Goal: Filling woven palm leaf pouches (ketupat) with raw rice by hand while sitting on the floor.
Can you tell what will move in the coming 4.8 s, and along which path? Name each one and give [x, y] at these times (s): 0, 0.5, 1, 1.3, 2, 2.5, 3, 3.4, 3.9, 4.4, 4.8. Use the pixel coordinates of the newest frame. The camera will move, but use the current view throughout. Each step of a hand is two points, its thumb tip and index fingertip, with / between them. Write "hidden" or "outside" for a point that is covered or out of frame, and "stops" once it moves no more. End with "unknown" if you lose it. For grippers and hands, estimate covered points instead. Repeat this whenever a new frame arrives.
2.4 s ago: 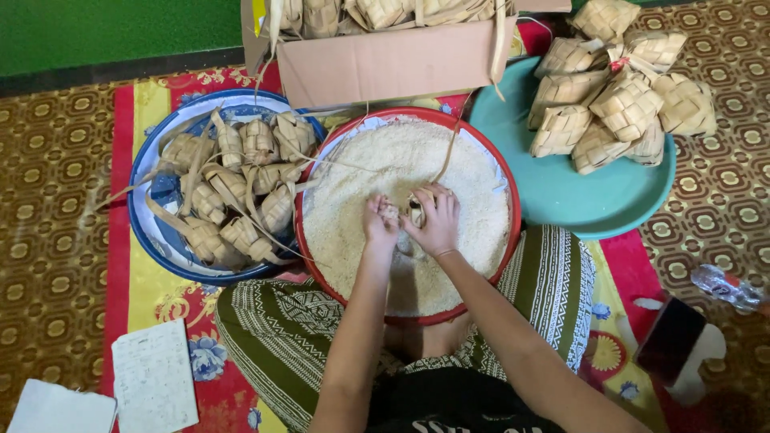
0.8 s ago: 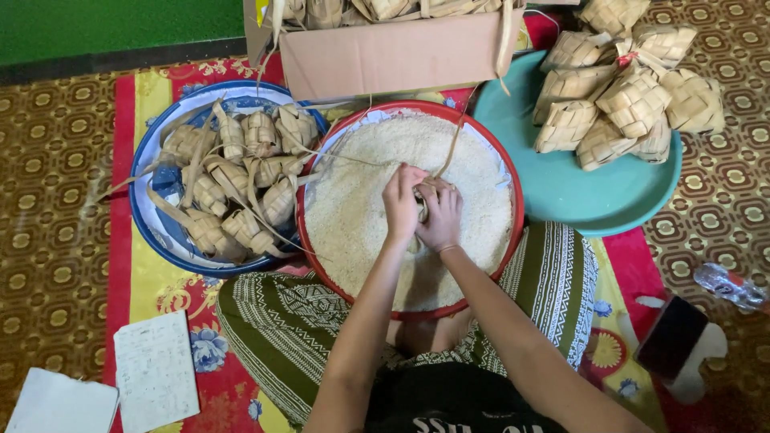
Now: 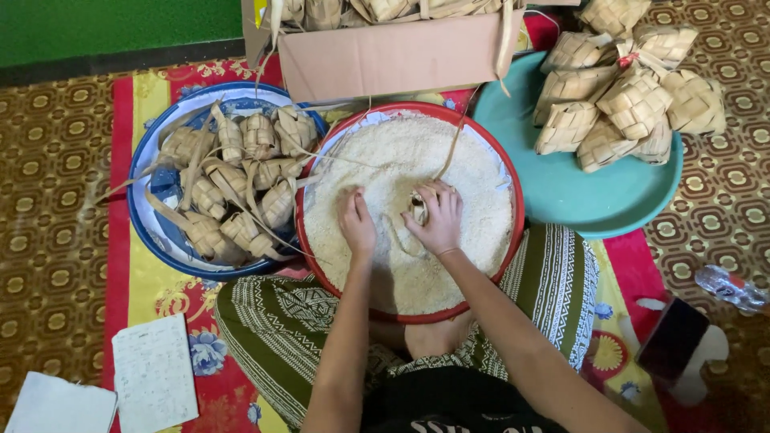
left hand: [358, 191]/[361, 185] [380, 184]/[383, 184] [388, 168]/[404, 167] [430, 176]/[442, 175] [365, 185]/[381, 192] [436, 178]/[450, 180] [381, 181]/[399, 187] [372, 172]/[393, 170] [405, 173]/[410, 169] [375, 187]/[380, 185] [413, 160]/[432, 158]

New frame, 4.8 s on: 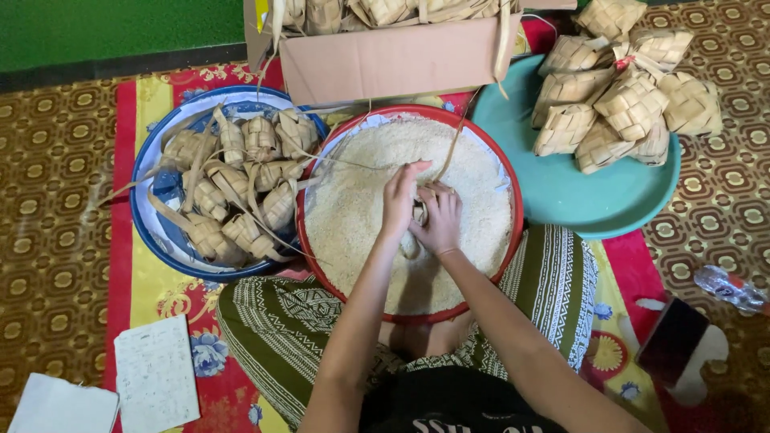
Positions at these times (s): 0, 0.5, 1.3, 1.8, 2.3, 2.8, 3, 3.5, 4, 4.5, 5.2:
left hand: [410, 163]/[429, 162] [400, 187]/[395, 185] [426, 179]/[435, 185] [388, 193]/[393, 191] [380, 178]/[396, 178] [413, 190]/[420, 181] [375, 196]/[380, 191] [355, 178]/[366, 185] [421, 180]/[421, 171] [370, 194]/[381, 197] [413, 184]/[420, 182]

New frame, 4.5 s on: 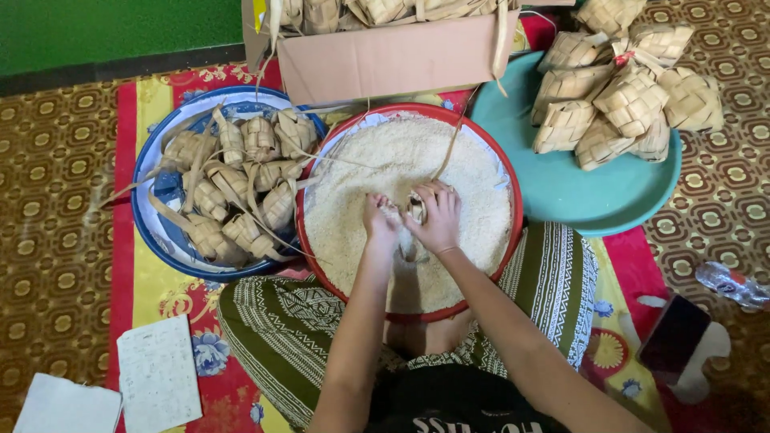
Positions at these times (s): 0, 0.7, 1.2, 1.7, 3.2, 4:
left hand: [369, 192]/[380, 195] [411, 180]/[419, 179] [375, 199]/[386, 188] [415, 173]/[432, 171] [415, 185]/[419, 183] [374, 175]/[393, 177]

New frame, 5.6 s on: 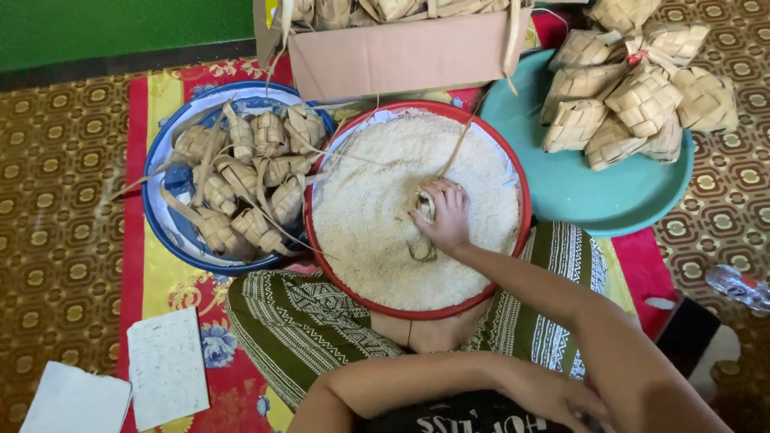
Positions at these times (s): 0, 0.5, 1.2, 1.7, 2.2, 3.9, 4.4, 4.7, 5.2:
right hand: [411, 209]/[423, 183] [408, 210]/[421, 180] [412, 209]/[422, 182] [410, 210]/[421, 184] [416, 211]/[426, 183] outside/[233, 364] unknown

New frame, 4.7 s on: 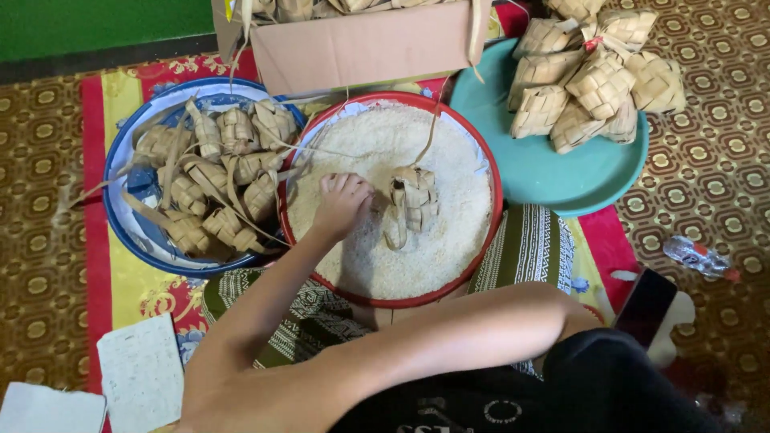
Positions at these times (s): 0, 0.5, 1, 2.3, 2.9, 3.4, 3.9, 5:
left hand: [369, 196]/[369, 191] [368, 198]/[364, 195] [374, 201]/[372, 193] [366, 183]/[368, 183] outside [610, 368]/[609, 364] [376, 195]/[378, 201] [357, 171]/[377, 170]

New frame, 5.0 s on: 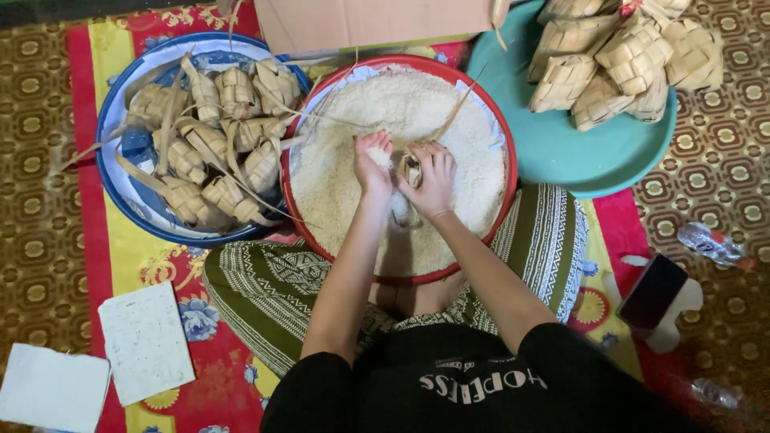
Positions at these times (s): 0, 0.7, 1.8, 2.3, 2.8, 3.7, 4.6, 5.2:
left hand: [353, 134]/[374, 134] [369, 137]/[388, 138] [413, 128]/[427, 136] [356, 146]/[368, 143] [404, 125]/[420, 144] [383, 119]/[403, 138] [355, 156]/[367, 151] [404, 122]/[428, 116]

